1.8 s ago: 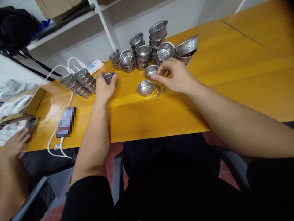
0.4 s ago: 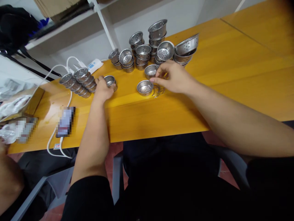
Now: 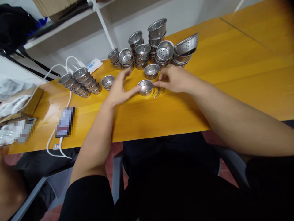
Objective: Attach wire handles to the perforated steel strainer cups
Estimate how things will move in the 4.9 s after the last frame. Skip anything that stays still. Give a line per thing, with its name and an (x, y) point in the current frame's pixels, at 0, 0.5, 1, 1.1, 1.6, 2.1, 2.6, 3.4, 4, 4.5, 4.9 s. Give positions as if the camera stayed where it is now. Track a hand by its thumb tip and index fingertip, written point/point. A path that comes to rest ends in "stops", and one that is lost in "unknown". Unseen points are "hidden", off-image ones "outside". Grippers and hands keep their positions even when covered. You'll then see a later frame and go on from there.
perforated steel strainer cup: (145, 88) (137, 80) (141, 84) (140, 83) (141, 83) (103, 75) (107, 78) stops
perforated steel strainer cup: (152, 71) (152, 71) (152, 71) (152, 71) (152, 71) (152, 71) (152, 71) (149, 76) (140, 81) (141, 83) (142, 84)
curved wire handle: hidden (154, 88) (140, 82) (139, 82) (140, 82) hidden hidden hidden hidden hidden hidden
left hand: (140, 89)/(130, 69) (144, 89)/(136, 69) (147, 92)/(145, 75) (147, 91)/(144, 75) (151, 92)/(144, 71) (111, 77)/(100, 68) (112, 82)/(103, 73) (133, 81)/(121, 60) (147, 96)/(139, 65) (149, 95)/(143, 70) (148, 96)/(144, 71)
right hand: (153, 85)/(160, 83) (153, 87)/(158, 84) (145, 92)/(143, 94) (144, 89)/(146, 90) (139, 89)/(148, 87) (146, 84)/(153, 82) (148, 89)/(154, 86) (154, 80)/(153, 78) (146, 94)/(137, 86) (142, 92)/(142, 86) (143, 91)/(146, 88)

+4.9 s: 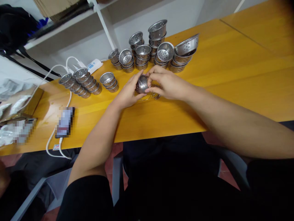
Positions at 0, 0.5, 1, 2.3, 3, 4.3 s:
perforated steel strainer cup: (142, 84) (138, 83) (104, 71) (106, 73) stops
perforated steel strainer cup: (187, 45) (187, 45) (187, 45) (187, 45) hidden (139, 79)
left hand: (148, 96)/(145, 71) (147, 93)/(138, 66) (114, 71)/(100, 62) (112, 77)/(102, 67) (128, 73)/(114, 57) (151, 88)/(141, 69)
right hand: (143, 91)/(146, 89) (146, 78)/(144, 74) (147, 88)/(152, 85) (151, 94)/(155, 91) unknown

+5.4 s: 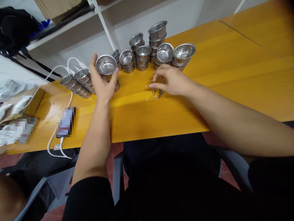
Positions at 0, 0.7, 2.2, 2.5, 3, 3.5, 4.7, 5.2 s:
perforated steel strainer cup: (106, 66) (104, 69) (101, 69) (95, 69) stops
perforated steel strainer cup: (184, 52) (184, 52) (184, 52) (184, 52) (184, 52) (186, 47) (139, 84) (140, 85)
perforated steel strainer cup: (181, 63) (181, 63) (181, 63) (181, 63) (182, 59) (184, 56) hidden (145, 94)
left hand: (119, 70)/(98, 53) (111, 70)/(102, 66) (128, 85)/(127, 80) (123, 83)/(122, 79) (125, 83)/(124, 80) (127, 84)/(126, 80) (147, 96)/(141, 79) (149, 97)/(143, 79)
right hand: (147, 86)/(151, 83) (148, 91)/(153, 87) (150, 97)/(155, 92) (151, 97)/(155, 92) (168, 63)/(180, 36) (175, 63)/(187, 40) (146, 96)/(145, 91) (143, 92)/(147, 87)

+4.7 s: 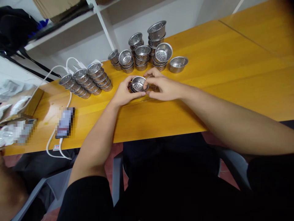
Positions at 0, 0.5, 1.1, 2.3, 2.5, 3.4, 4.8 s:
perforated steel strainer cup: (138, 84) (140, 85) (134, 77) (134, 85) stops
perforated steel strainer cup: hidden (144, 95) (144, 95) (141, 89) (140, 85) (141, 86) (127, 76)
left hand: (146, 97)/(140, 79) (149, 98)/(143, 79) (141, 88)/(132, 70) (146, 100)/(141, 80) (145, 95)/(141, 78) (150, 98)/(143, 80) (135, 84)/(124, 68)
right hand: (145, 96)/(144, 91) (142, 93)/(147, 88) (145, 85)/(148, 81) (149, 86)/(149, 83) (144, 91)/(140, 86) (143, 94)/(148, 88) (150, 91)/(155, 86)

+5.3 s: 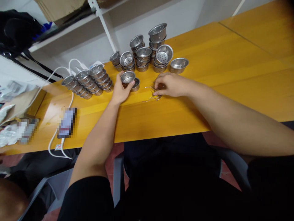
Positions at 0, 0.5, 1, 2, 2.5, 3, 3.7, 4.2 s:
perforated steel strainer cup: (128, 78) (132, 79) (132, 79) (132, 78) (130, 78) (134, 80) stops
perforated steel strainer cup: (179, 65) (179, 65) (179, 65) (178, 65) (178, 65) (182, 48) (141, 75) (141, 77)
curved wire handle: hidden hidden hidden hidden hidden hidden (145, 79) (139, 76)
left hand: (134, 84)/(124, 72) (136, 86)/(128, 72) (137, 87)/(129, 73) (137, 86)/(128, 71) (135, 89)/(124, 70) (133, 85)/(122, 66) (145, 92)/(138, 65) (145, 90)/(141, 66)
right hand: (150, 95)/(155, 90) (151, 95)/(155, 90) (143, 96)/(137, 78) (155, 71)/(152, 61) (171, 73)/(181, 60) (176, 58)/(180, 54) (143, 91)/(142, 80) (142, 91)/(140, 82)

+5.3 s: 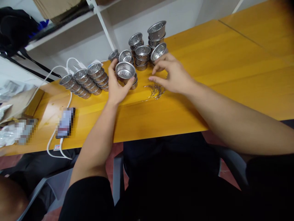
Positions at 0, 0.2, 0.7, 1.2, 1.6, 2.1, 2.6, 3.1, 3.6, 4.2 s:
perforated steel strainer cup: (135, 80) (135, 80) (135, 80) hidden hidden hidden (128, 81) (128, 80) (127, 80) hidden
perforated steel strainer cup: (159, 52) (159, 52) (159, 52) (159, 52) (159, 52) (159, 52) (159, 52) (161, 55) (162, 46) (140, 74)
left hand: (133, 82)/(119, 59) (128, 79)/(115, 62) (133, 81)/(120, 64) (132, 81)/(121, 67) (133, 81)/(122, 66) (134, 81)/(125, 67) (135, 86)/(120, 68) (134, 85)/(123, 70) (135, 85)/(116, 60) (147, 89)/(138, 64)
right hand: (146, 80)/(148, 76) (148, 91)/(152, 88) (145, 93)/(142, 83) (144, 95)/(142, 87) (144, 95)/(142, 87) (143, 95)/(142, 88) (160, 63)/(160, 46) (159, 67)/(162, 61) (156, 62)/(163, 59) (141, 90)/(135, 81)

